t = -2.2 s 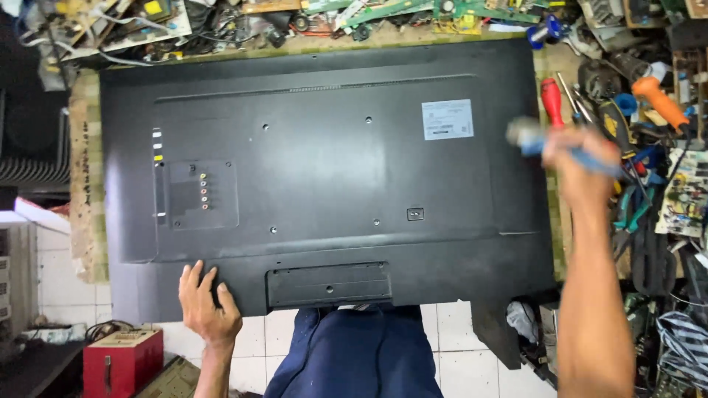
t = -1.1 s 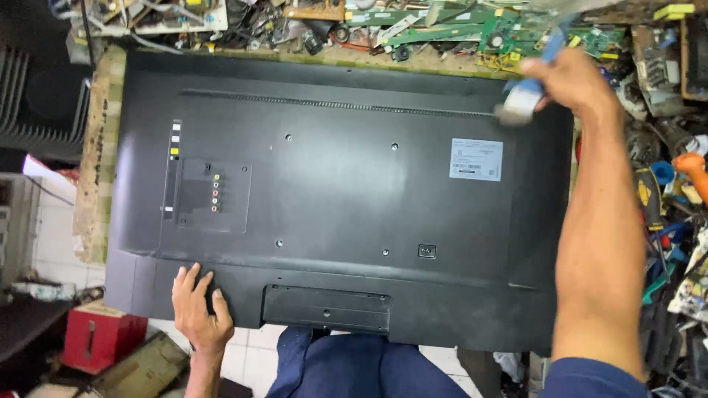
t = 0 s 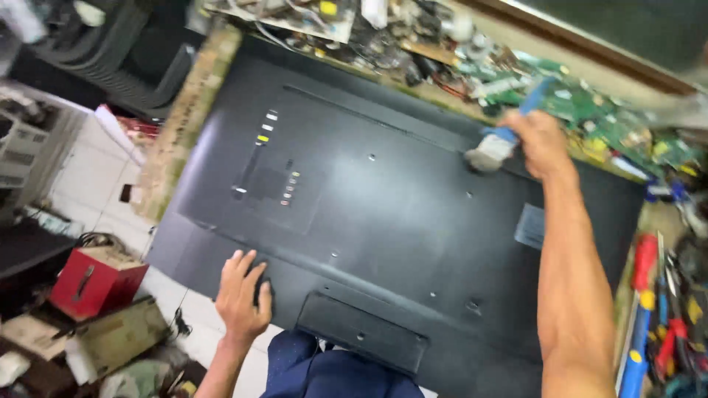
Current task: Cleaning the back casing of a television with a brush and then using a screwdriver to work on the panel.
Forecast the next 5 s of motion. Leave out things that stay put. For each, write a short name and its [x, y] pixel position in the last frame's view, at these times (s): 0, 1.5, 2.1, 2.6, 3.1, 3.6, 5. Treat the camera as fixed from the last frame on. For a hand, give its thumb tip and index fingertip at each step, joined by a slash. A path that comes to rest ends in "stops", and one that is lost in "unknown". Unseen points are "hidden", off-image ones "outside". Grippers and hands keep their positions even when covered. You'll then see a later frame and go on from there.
blue-handled paintbrush: [510, 129] [271, 116] [287, 109] [328, 198] [277, 128] [487, 295] [665, 381]
left hand: [264, 278]/[266, 262] [255, 277]/[255, 264] [256, 280]/[256, 268] [261, 280]/[262, 269] [252, 282]/[253, 271] [269, 284]/[273, 274] [281, 278]/[276, 265]
right hand: [516, 109]/[518, 125] [239, 124]/[253, 124] [238, 124]/[244, 129] [299, 195]/[301, 194] [245, 141]/[246, 135] [476, 300]/[474, 307] [625, 344]/[631, 352]

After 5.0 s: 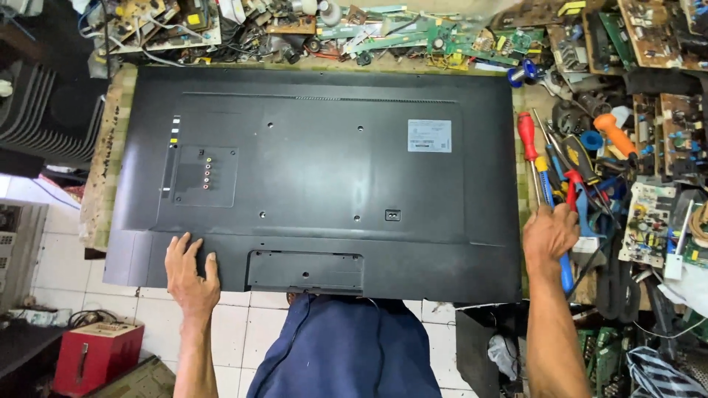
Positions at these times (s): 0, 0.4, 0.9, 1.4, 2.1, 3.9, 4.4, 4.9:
long red-handled screwdriver: [533, 164] [540, 157] [531, 161] [533, 161] [535, 160] hidden hidden [410, 197]
blue solder spool: [522, 74] [522, 74] [522, 74] [521, 73] [543, 93] hidden hidden hidden
left hand: [212, 252]/[202, 241] [209, 252]/[200, 240] [209, 251]/[201, 237] [209, 250]/[200, 237] [209, 248]/[201, 235] outside outside outside
right hand: [537, 211]/[542, 214] [544, 196]/[555, 195] [526, 166]/[534, 166] [523, 73]/[531, 66] [544, 126]/[551, 130] unknown

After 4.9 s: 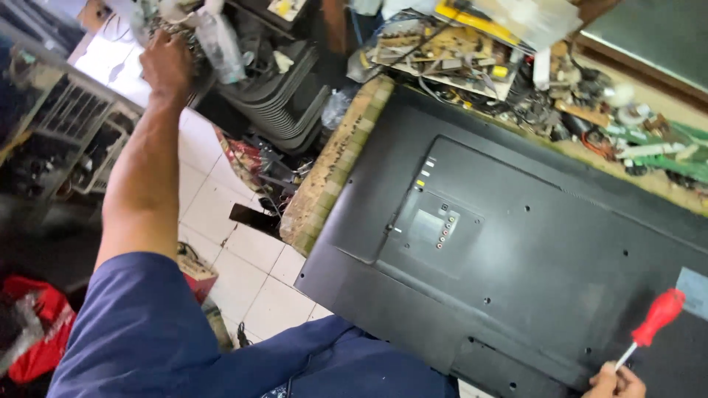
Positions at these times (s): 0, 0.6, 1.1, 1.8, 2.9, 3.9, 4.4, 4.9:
long red-handled screwdriver: [635, 345] [659, 392] [673, 387] outside outside hidden hidden outside
small black screw: hidden hidden [488, 265] [525, 299] hidden [560, 285] stops
left hand: [183, 46]/[184, 44] [382, 172]/[388, 173] [485, 265]/[490, 262] [521, 299]/[526, 296] [523, 311]/[525, 307] [340, 198]/[342, 192] [336, 175]/[327, 171] [349, 229]/[350, 223]
right hand: [610, 365]/[616, 366] outside/[707, 382] outside outside outside unknown

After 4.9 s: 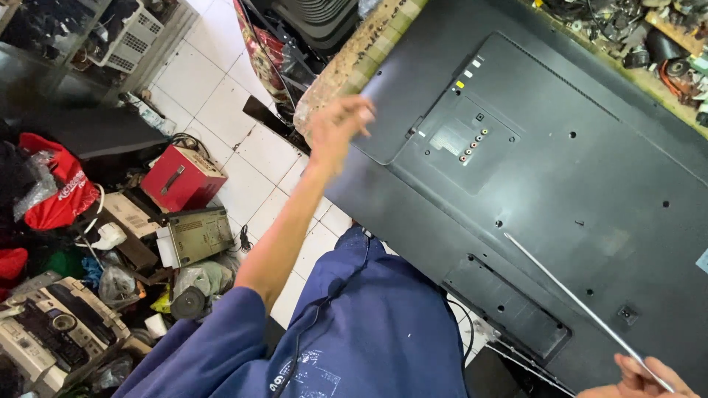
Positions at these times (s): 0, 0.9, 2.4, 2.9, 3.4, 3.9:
long red-handled screwdriver: [614, 336] [591, 312] hidden outside outside outside
small black screw: hidden [431, 198] hidden outside outside outside
left hand: [368, 113]/[371, 108] [428, 199]/[433, 192] [484, 276]/[500, 235] outside/[661, 396] outside outside
right hand: [651, 393]/[676, 366] [622, 322]/[629, 322] unknown

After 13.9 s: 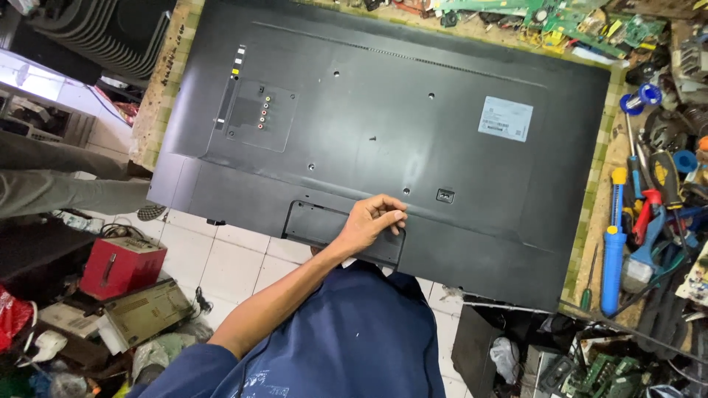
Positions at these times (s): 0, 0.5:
left hand: [400, 214]/[405, 207] [412, 200]/[420, 191]

